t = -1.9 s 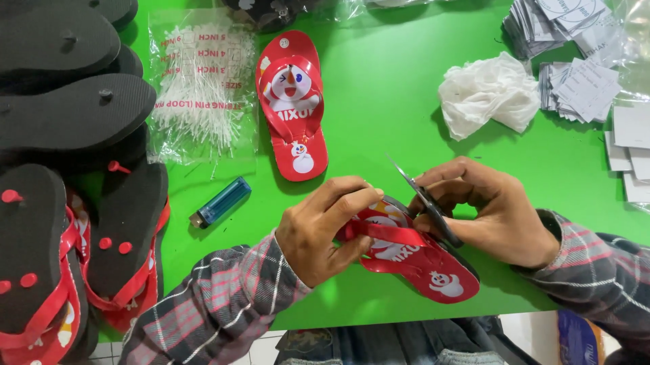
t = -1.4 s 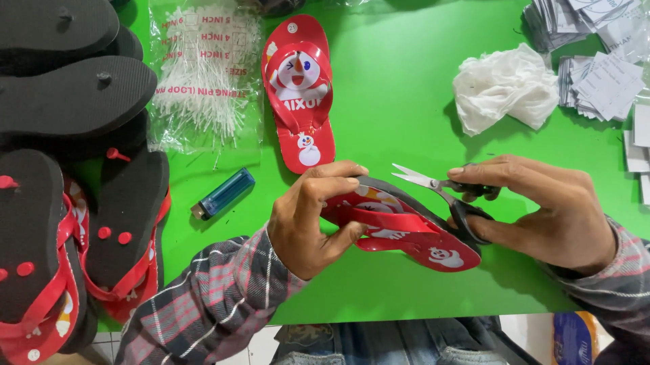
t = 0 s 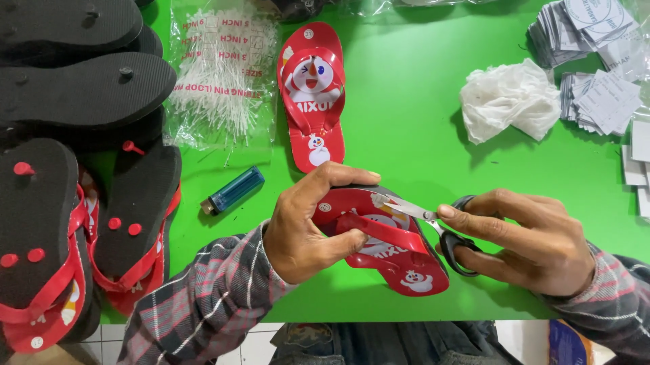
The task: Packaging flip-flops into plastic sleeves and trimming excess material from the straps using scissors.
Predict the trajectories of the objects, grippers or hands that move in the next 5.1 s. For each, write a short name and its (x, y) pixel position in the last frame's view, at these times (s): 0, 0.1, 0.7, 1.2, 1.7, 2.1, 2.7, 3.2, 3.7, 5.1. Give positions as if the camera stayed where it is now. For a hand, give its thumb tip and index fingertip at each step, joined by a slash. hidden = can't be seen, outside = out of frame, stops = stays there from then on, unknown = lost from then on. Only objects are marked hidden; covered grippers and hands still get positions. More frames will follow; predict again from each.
red cartoon-print flip-flop: (384, 239) (384, 239) (385, 240) (384, 240) (384, 241) (376, 215) (381, 174) (382, 178) (387, 178) (374, 176)
black-handled scissors: (439, 222) (439, 223) (439, 225) (439, 225) (439, 223) (458, 199) (467, 185) (475, 186) (488, 191) (474, 205)
left hand: (358, 232)/(371, 180) (359, 231)/(372, 181) (358, 230)/(371, 181) (359, 230)/(371, 180) (360, 232)/(373, 182) (355, 214)/(341, 164) (366, 212)/(330, 153) (378, 211)/(358, 179) (375, 221)/(353, 185) (359, 208)/(334, 179)
right hand: (453, 246)/(446, 213) (453, 249)/(446, 214) (458, 254)/(447, 217) (457, 254)/(444, 218) (457, 251)/(444, 215) (454, 243)/(455, 180) (470, 196)/(478, 170) (481, 214)/(486, 164) (495, 210)/(497, 174) (490, 222)/(480, 194)

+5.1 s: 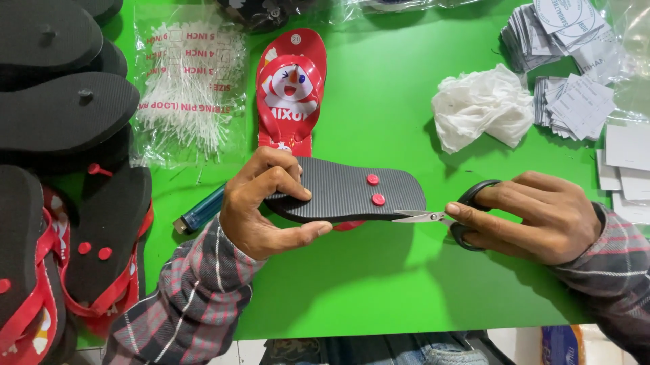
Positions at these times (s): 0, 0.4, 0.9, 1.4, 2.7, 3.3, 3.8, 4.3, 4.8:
red cartoon-print flip-flop: (343, 191) (344, 193) (342, 193) (343, 197) (368, 170) (361, 153) (361, 149) (363, 150) (363, 154)
black-handled scissors: (447, 216) (445, 215) (443, 216) (439, 221) (452, 185) (465, 176) (464, 175) (462, 177) (458, 180)
left hand: (329, 225)/(303, 196) (330, 224)/(304, 194) (331, 224)/(306, 193) (335, 231)/(317, 165) (340, 174)/(332, 142) (315, 163)/(319, 152) (315, 159)/(321, 148) (318, 161)/(323, 152) (315, 161)/(330, 145)
right hand: (463, 232)/(451, 205) (467, 224)/(451, 206) (463, 227)/(448, 208) (456, 234)/(443, 209) (457, 202)/(452, 165) (478, 194)/(473, 155) (478, 188)/(470, 156) (474, 188)/(465, 159) (480, 195)/(465, 161)

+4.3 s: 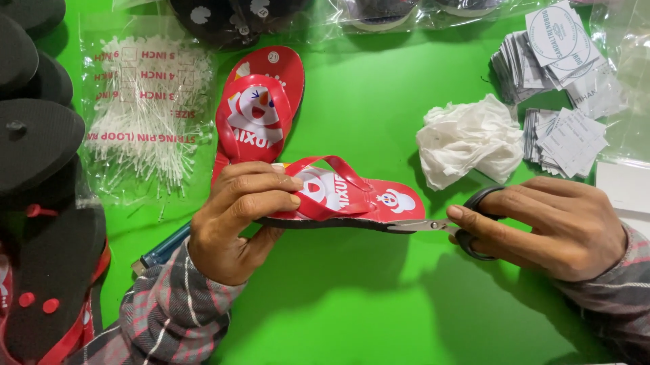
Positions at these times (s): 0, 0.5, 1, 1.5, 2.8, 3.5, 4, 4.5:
red cartoon-print flip-flop: (339, 201) (339, 206) (341, 205) (340, 207) (339, 239) (341, 238) (339, 239) (340, 255)
black-handled scissors: (447, 225) (443, 229) (443, 226) (443, 223) (455, 232) (444, 236) stops
left hand: (288, 214)/(295, 203) (285, 213)/(301, 196) (303, 229)/(304, 190) (321, 246)/(305, 189) (313, 246)/(318, 225) (311, 246)/(321, 226) (308, 246)/(321, 228) (317, 251)/(321, 245)
right hand: (460, 236)/(450, 209) (465, 246)/(451, 211) (456, 240)/(447, 209) (455, 237)/(444, 207) (471, 255)/(465, 218) (467, 253)/(453, 227) (470, 244)/(453, 226) (461, 258)/(445, 226)

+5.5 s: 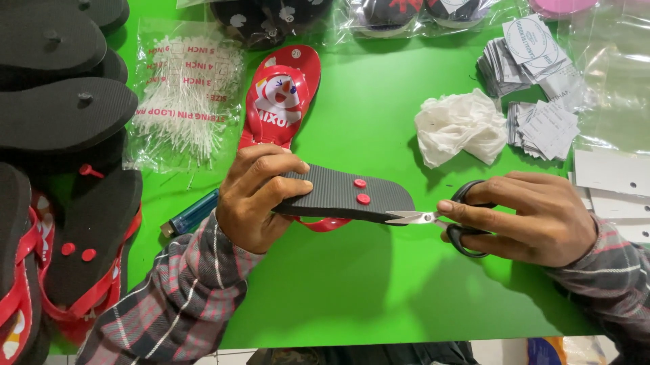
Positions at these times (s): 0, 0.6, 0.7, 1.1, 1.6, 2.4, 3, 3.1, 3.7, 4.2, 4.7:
red cartoon-print flip-flop: (335, 195) (334, 200) (336, 203) (362, 206) (381, 188) (371, 192) (342, 241) (339, 252) (358, 259) (365, 273) (370, 208)
black-handled scissors: (440, 217) (452, 199) (447, 199) (447, 193) (477, 164) (463, 174) (445, 201) (437, 208) (430, 207) (415, 204) (455, 189)
left hand: (294, 193)/(304, 186) (307, 205)/(312, 204) (309, 208)/(313, 204) (344, 223)/(315, 162) (311, 179)/(323, 155) (301, 173)/(322, 182) (317, 194)/(329, 182) (328, 205)/(336, 189) (351, 222)/(357, 187) (369, 236)/(375, 215) (335, 217)/(345, 189)
right hand: (459, 233)/(443, 204) (452, 233)/(451, 178) (448, 233)/(449, 177) (456, 216)/(450, 174) (473, 196)/(472, 154) (462, 204)/(457, 164) (445, 237)/(436, 183) (441, 242)/(433, 190) (436, 235)/(426, 194) (417, 237)/(409, 191) (439, 221)/(452, 179)

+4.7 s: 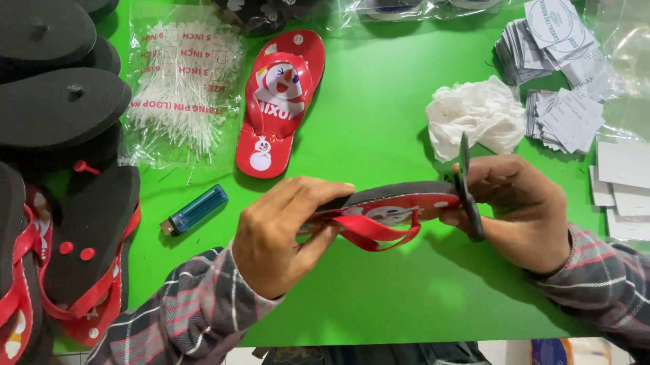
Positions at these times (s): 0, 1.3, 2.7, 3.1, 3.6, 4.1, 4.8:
red cartoon-print flip-flop: (376, 208) (333, 197) (339, 201) (343, 217) stops
black-handled scissors: (466, 188) (439, 225) (435, 227) (451, 222) (451, 226) (448, 223) (447, 221)
left hand: (338, 218)/(348, 190) (320, 192)/(333, 195) (333, 201)/(343, 204) (334, 217)/(334, 201) (333, 219)/(334, 205) (333, 214)/(336, 201) (330, 213)/(331, 198)
right hand: (448, 222)/(463, 177) (457, 242)/(445, 210) (461, 248)/(445, 214) (477, 248)/(462, 207) (479, 249)/(458, 210) (470, 240)/(455, 209) (464, 238)/(452, 205)

